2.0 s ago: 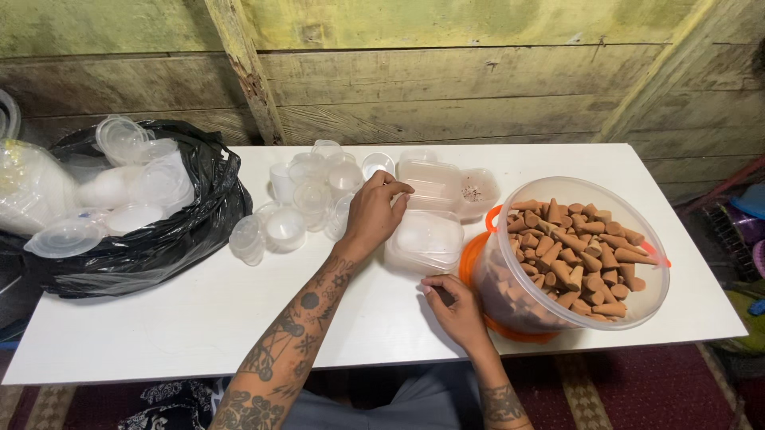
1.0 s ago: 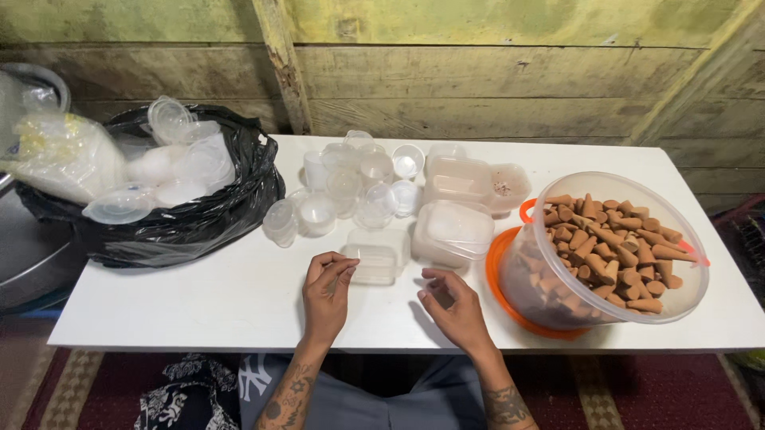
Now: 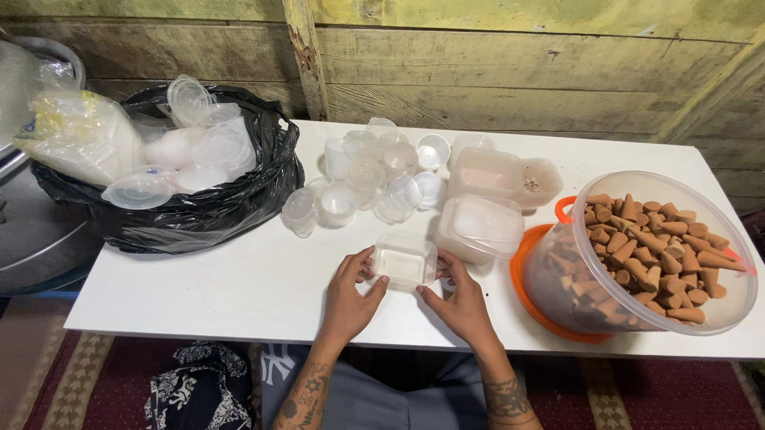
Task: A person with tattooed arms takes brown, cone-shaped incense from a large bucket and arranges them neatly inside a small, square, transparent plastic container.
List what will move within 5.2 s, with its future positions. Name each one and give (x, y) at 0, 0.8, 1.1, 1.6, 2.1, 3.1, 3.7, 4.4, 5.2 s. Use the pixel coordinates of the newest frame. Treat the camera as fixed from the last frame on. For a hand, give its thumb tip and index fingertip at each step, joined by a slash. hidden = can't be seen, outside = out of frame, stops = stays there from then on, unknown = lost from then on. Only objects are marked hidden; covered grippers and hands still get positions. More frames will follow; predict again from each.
small clear rectangular plastic container: (403, 262) (400, 274) (400, 272) (401, 278) (401, 274) (403, 268) (422, 275) stops
left hand: (385, 279)/(372, 249) (407, 295)/(380, 246) (402, 291)/(382, 248) (384, 289)/(389, 251) (405, 304)/(384, 254) (394, 292)/(376, 240) (403, 265)/(393, 239) (643, 255)/(642, 244) (616, 225)/(613, 227)
right hand: (420, 291)/(440, 251) (425, 295)/(426, 285) (428, 287)/(427, 279) (431, 287)/(440, 256) (430, 285)/(431, 268) (434, 287)/(435, 267) (496, 313)/(494, 296) (693, 257)/(697, 243) (664, 262)/(667, 253)

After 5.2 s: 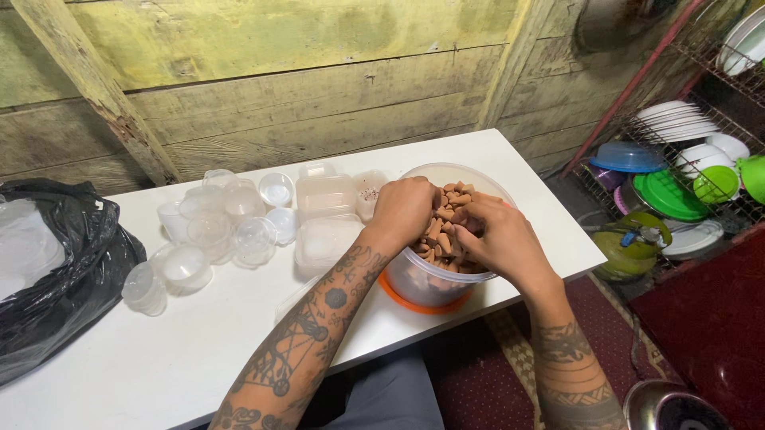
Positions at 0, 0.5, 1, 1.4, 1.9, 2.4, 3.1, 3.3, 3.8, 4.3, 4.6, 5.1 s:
small clear rectangular plastic container: (299, 306) (299, 306) (299, 306) (299, 306) (307, 310) (315, 313) (291, 324) (289, 327) (289, 323) stops
brown incense cone: hidden hidden (439, 218) (417, 230) (301, 304) (297, 318) (258, 325) (254, 325) (255, 323) (250, 322) stops
left hand: (429, 209)/(429, 211) (427, 213)/(426, 211) (428, 228)/(428, 219) (405, 241)/(404, 226) (293, 325)/(283, 294) (301, 347)/(271, 296) (271, 358)/(247, 300) (272, 359)/(245, 301) (271, 357)/(245, 301) (279, 354)/(243, 298) (266, 333)/(242, 303) (251, 318)/(255, 311)
right hand: (455, 229)/(457, 222) (464, 216)/(462, 208) (454, 206)/(452, 195) (439, 226)/(438, 219) (321, 296)/(320, 292) (316, 312)/(314, 307) (273, 318)/(271, 314) (269, 319)/(266, 315) (266, 320)/(262, 314) (296, 317)/(302, 284) (299, 336)/(310, 284) (296, 342)/(303, 290)

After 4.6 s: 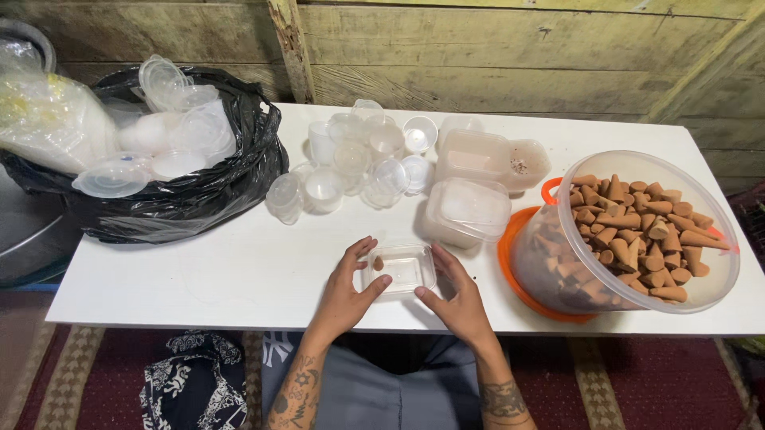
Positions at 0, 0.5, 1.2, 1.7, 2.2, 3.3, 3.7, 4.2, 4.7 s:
brown incense cone: (378, 263) (372, 263) (364, 264) (364, 261) (359, 257) (376, 263) stops
left hand: (391, 278)/(370, 241) (376, 257)/(379, 253) (374, 258)/(376, 252) (375, 259)/(378, 250) (378, 253)/(375, 247) (368, 264)/(362, 251) stops

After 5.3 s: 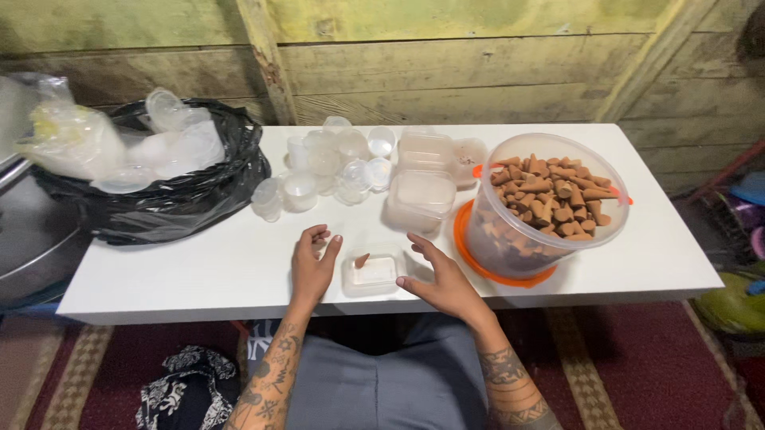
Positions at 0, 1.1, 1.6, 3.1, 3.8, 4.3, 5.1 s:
small clear rectangular plastic container: (372, 274) (381, 258) (372, 258) (383, 259) (370, 261) stops
brown incense cone: (361, 260) (379, 264) hidden hidden (360, 255) stops
left hand: (339, 239)/(325, 230) (372, 259)/(372, 260) (353, 245)/(360, 237) (363, 259)/(368, 237) (520, 193)/(511, 191) (559, 173)/(554, 165) (546, 171)/(540, 168)
right hand: (398, 284)/(408, 234) (379, 282)/(391, 239) (379, 281)/(404, 236) (386, 285)/(412, 236) (560, 260)/(527, 265) (619, 190)/(626, 185) (606, 194)/(615, 183)

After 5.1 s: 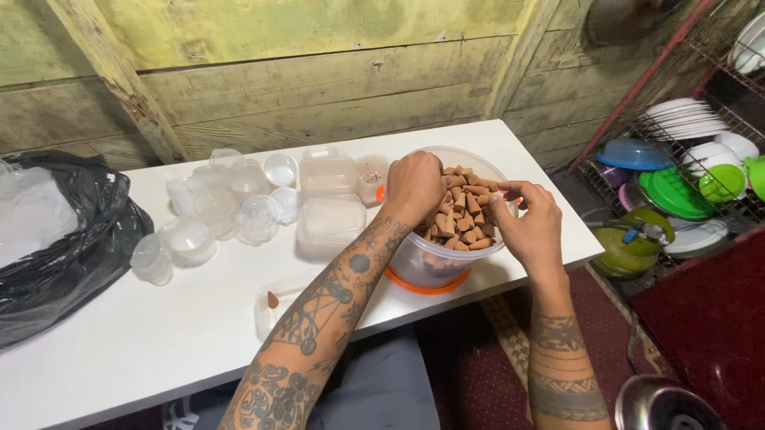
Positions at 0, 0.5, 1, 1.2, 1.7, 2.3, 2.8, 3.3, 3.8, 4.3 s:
brown incense cone: hidden hidden (455, 165) (411, 195) (248, 312) (271, 290) (275, 292) (281, 289) stops
left hand: (443, 181)/(437, 179) (452, 184)/(447, 185) (450, 170)/(443, 164) (403, 208)/(395, 207) (243, 320)/(242, 310) (269, 294)/(269, 288) (271, 297)/(273, 289) (269, 295)/(271, 278) (283, 326)/(270, 270) (287, 327)/(271, 269)
right hand: (495, 199)/(501, 187) (479, 194)/(478, 182) (480, 186)/(484, 169) (485, 219)/(491, 201) (292, 302)/(291, 285) (284, 319)/(295, 271) (284, 320)/(297, 269) (282, 313)/(295, 272) (310, 287)/(317, 268) (298, 299)/(294, 295)

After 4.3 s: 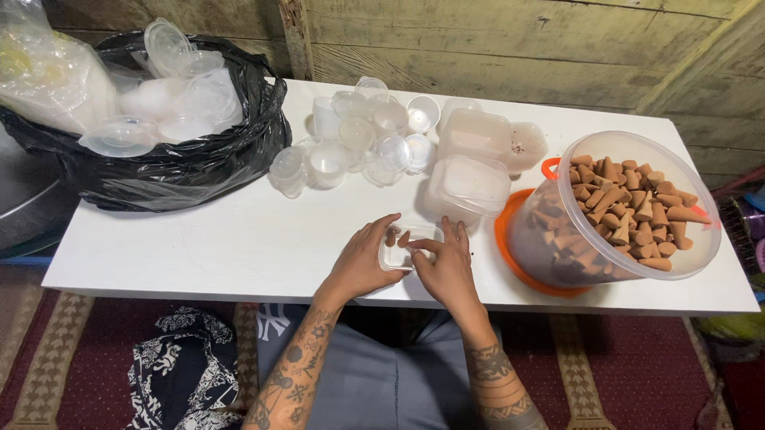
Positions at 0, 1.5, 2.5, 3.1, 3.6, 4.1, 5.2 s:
brown incense cone: hidden hidden (692, 214) (438, 266) (422, 249) (428, 245) (412, 240)
left hand: (401, 277)/(399, 217) (398, 237)/(390, 217) (636, 211)/(645, 200) (430, 258)/(431, 240) (415, 257)/(412, 240) (388, 242)/(385, 228) (387, 247)/(386, 237)
right hand: (417, 254)/(410, 248) (495, 282)/(493, 284) (706, 224)/(712, 220) (452, 270)/(452, 263) (433, 257)/(437, 248) (441, 246)/(442, 246) (436, 235)/(432, 228)

